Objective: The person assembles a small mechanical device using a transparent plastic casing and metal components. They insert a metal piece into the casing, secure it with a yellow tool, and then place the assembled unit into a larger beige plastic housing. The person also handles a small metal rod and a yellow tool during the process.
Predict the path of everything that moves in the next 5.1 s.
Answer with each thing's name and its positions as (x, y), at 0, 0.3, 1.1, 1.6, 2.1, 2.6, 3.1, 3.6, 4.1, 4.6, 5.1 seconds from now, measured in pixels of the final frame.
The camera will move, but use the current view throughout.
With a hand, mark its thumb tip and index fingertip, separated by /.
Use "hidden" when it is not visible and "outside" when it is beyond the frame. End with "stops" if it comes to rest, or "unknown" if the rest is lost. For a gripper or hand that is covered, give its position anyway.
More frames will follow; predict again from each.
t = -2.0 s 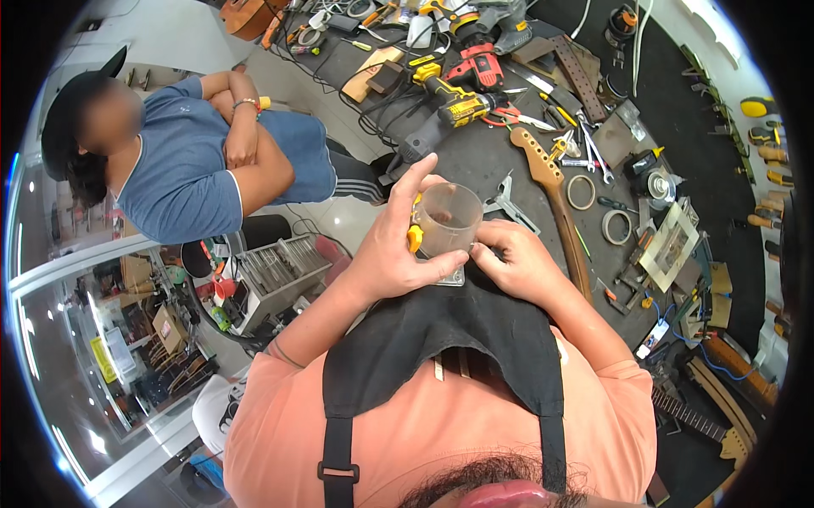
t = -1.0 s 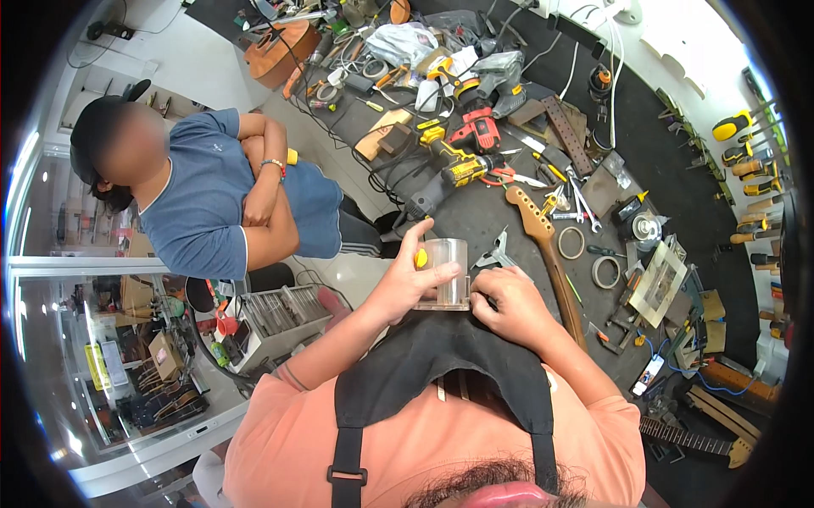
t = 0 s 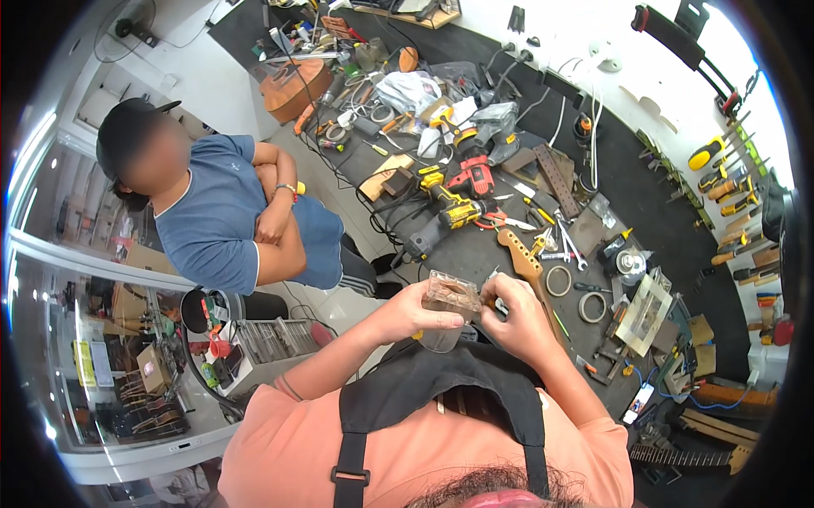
clear plastic router base casing: (448, 309) (448, 313) (462, 311) (485, 316) (512, 341) (487, 463) (486, 496) (457, 466) (371, 365) (345, 274) (348, 292)
yellow thumb screw knob: hidden hidden (484, 297) (512, 319) (500, 393) (485, 451) (471, 494) (458, 450) (438, 379) (387, 249) (356, 259)
left hand: (461, 323)/(467, 293) (462, 328)/(466, 296) (456, 320)/(458, 287) (472, 314)/(483, 292) (493, 352)/(522, 321) (464, 462)/(517, 453) (464, 493)/(513, 485) (445, 471)/(485, 452) (389, 381)/(397, 344) (338, 256)/(370, 252) (339, 277)/(362, 269)
right hand: (485, 309)/(489, 300) (488, 305)/(487, 300) (488, 303)/(489, 302) (504, 320)/(513, 315) (511, 376)/(510, 374) (471, 478)/(470, 474) (469, 491)/(476, 491) (484, 474)/(485, 471) (448, 384)/(448, 373) (392, 251)/(394, 242) (362, 253)/(360, 253)

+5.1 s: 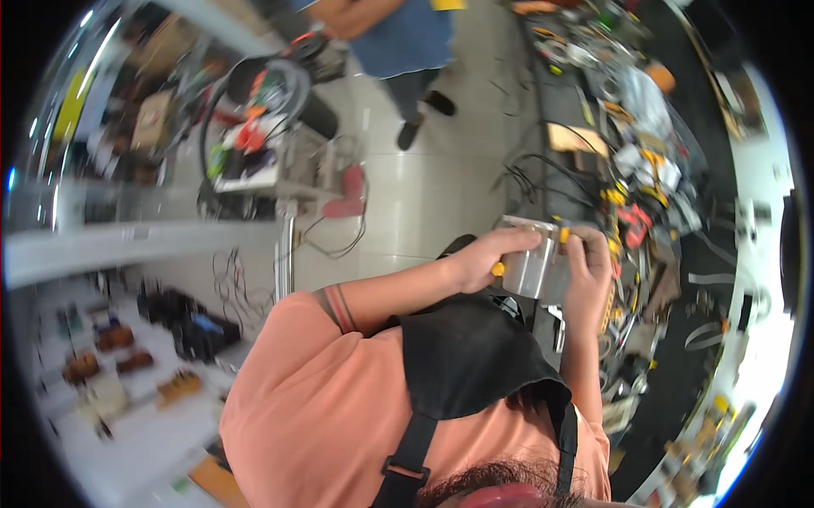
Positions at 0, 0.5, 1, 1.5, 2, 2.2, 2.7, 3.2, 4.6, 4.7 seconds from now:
clear plastic router base casing: (532, 258) (462, 341) (479, 362) (523, 299) (572, 289) (572, 292) (571, 272) (573, 280) stops
yellow thumb screw knob: (563, 235) (513, 273) (516, 317) (556, 358) (510, 397) (493, 400) (458, 404) (431, 406) (481, 438) (481, 442)
left hand: (534, 234)/(549, 240) (458, 313)/(480, 295) (472, 332)/(496, 320) (513, 295)/(513, 275) (564, 279)/(594, 273) (552, 286)/(594, 267) (554, 274)/(575, 252) (551, 321)/(560, 306) (477, 441)/(482, 440) (477, 445)/(481, 442)
right hand: (575, 238)/(572, 234) (523, 268)/(513, 268) (530, 316)/(522, 315) (560, 364)/(558, 349) (507, 397)/(514, 394) (444, 405)/(447, 404) (395, 388)/(397, 387) (427, 404)/(435, 398) (479, 442)/(473, 435) (479, 446)/(474, 438)

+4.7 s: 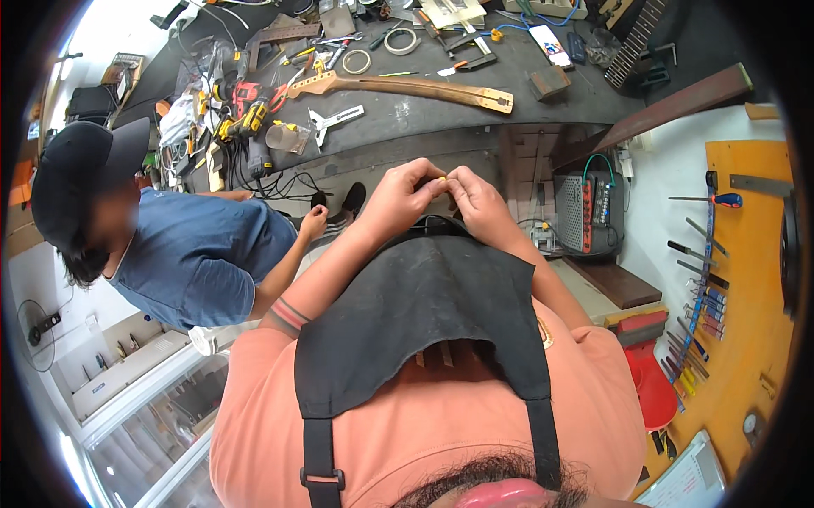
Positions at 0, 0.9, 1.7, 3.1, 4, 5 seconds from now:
yellow thumb screw knob: (444, 179) (481, 184) (344, 258) hidden hidden hidden
left hand: (444, 186)/(442, 181) (486, 197)/(488, 185) (312, 282)/(311, 278) (318, 377)/(313, 372) stops
right hand: (451, 180)/(451, 188) (502, 192)/(503, 188) (312, 273)/(325, 265) (328, 343)/(334, 335) (321, 311)/(326, 304) (325, 310)/(329, 301)

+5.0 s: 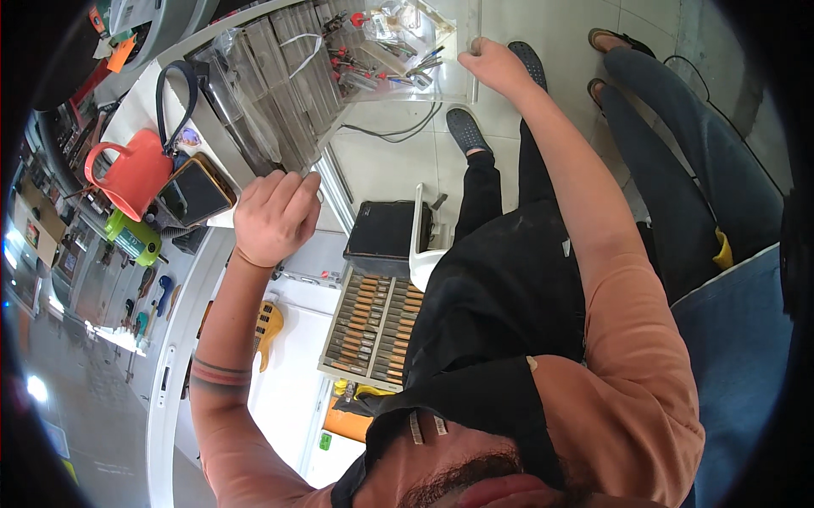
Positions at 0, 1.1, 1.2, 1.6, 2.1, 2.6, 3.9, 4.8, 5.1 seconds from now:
clear plastic drawer with router bits: (407, 53) (406, 54) (404, 54) (398, 48) (345, 44) stops
clear plastic drawer with metal parts: (320, 70) hidden hidden hidden hidden hidden hidden (327, 70) (392, 52)
left hand: (306, 192)/(317, 177) (310, 191)/(318, 174) (310, 191)/(317, 174) (311, 192)/(317, 173) (318, 186)/(318, 173) (325, 151)/(315, 138) (381, 273)/(381, 256) (308, 204)/(314, 188) (306, 207)/(315, 191)
right hand: (462, 57)/(473, 48) (481, 61)/(490, 38) (483, 62)/(492, 38) (443, 66)/(480, 38) (464, 111)/(462, 108) (568, 270)/(569, 256) (585, 290)/(586, 285) (337, 63)/(340, 72) (453, 46)/(449, 58)

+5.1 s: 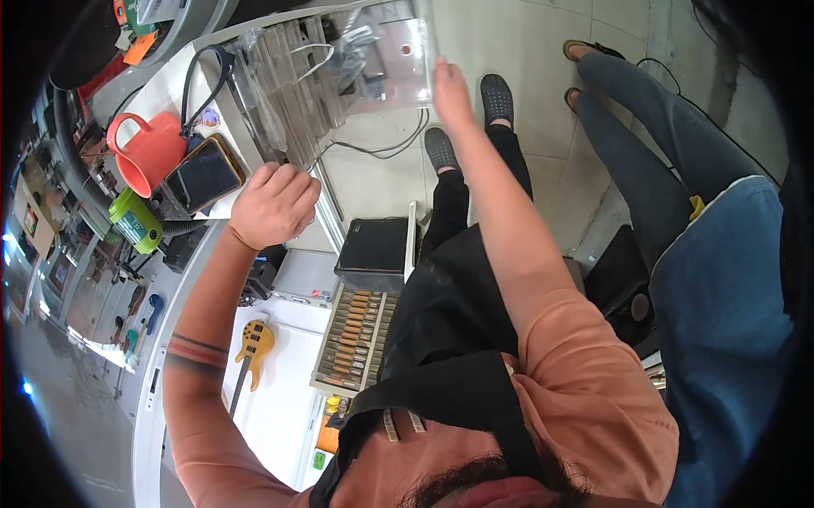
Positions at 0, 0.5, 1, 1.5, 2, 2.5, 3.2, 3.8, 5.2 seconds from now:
clear plastic drawer with router bits: (344, 59) (346, 65) (347, 71) (392, 66) (399, 65) stops
clear plastic drawer with metal parts: (385, 61) (398, 64) (327, 84) (327, 84) (327, 84) (327, 84) (327, 84) (327, 84) hidden
slotted metal guide bracket: hidden hidden hidden hidden hidden hidden (424, 68) (413, 66) (611, 483)
left hand: (305, 199)/(314, 182) (305, 197)/(316, 181) (303, 200)/(315, 182) (304, 201)/(314, 183) (299, 200)/(315, 182) (299, 199)/(314, 179) (302, 201)/(313, 182) (301, 198)/(313, 180) (612, 507)/(631, 496)
right hand: (439, 58)/(435, 71) (445, 54)/(442, 62) (337, 84)/(344, 78) (445, 56)/(444, 71) (436, 65)/(443, 58) (349, 83)/(337, 78) (421, 63)/(415, 50) (388, 92)/(386, 78) (612, 487)/(621, 480)

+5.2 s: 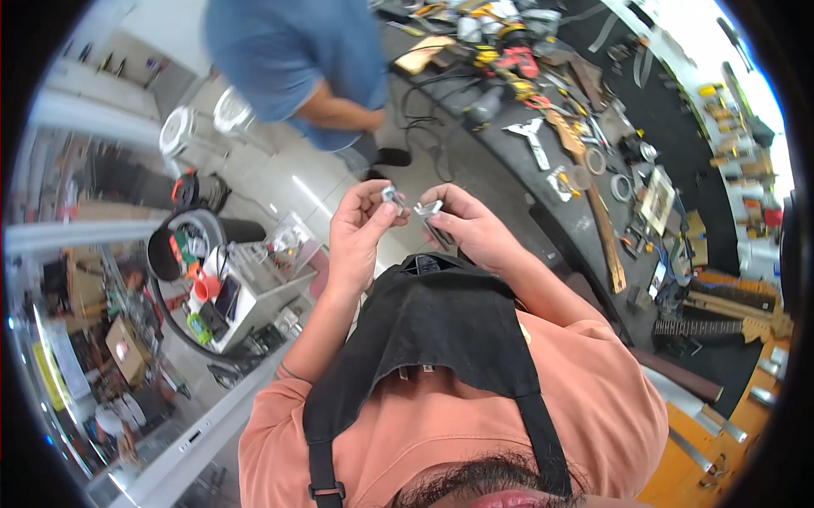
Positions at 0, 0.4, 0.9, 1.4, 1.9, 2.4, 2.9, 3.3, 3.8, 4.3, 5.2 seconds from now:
clear plastic router base casing: (567, 183) (567, 183) (567, 183) (567, 183) (567, 183) (574, 187) (629, 258) (627, 279) (631, 294) (632, 296) (621, 289)
slotted metal guide bracket: (432, 220) (537, 196) (582, 195) (607, 209) (600, 210) (592, 242) (590, 289) (600, 294) (628, 305) (629, 295) (613, 303)
small metal bolt with wing nut: (392, 197) (516, 176) (552, 162) (545, 167) (542, 170) hidden hidden hidden hidden hidden hidden
left hand: (391, 204)/(389, 185) (512, 176)/(513, 164) (552, 155)/(554, 153) (545, 175)/(549, 170) (542, 181)/(548, 165) (563, 195)/(578, 174) (623, 268)/(632, 247) (624, 288)/(632, 267) (620, 287)/(642, 293) (622, 292)/(643, 296) (614, 281)/(630, 286)
right hand: (431, 216)/(420, 206) (540, 192)/(527, 180) (590, 203)/(583, 177) (610, 206)/(605, 202) (603, 213)/(596, 201) (597, 238)/(589, 231) (596, 295)/(592, 286) (606, 298)/(605, 289) (628, 305)/(632, 302) (626, 303)/(630, 289) (614, 301)/(613, 297)

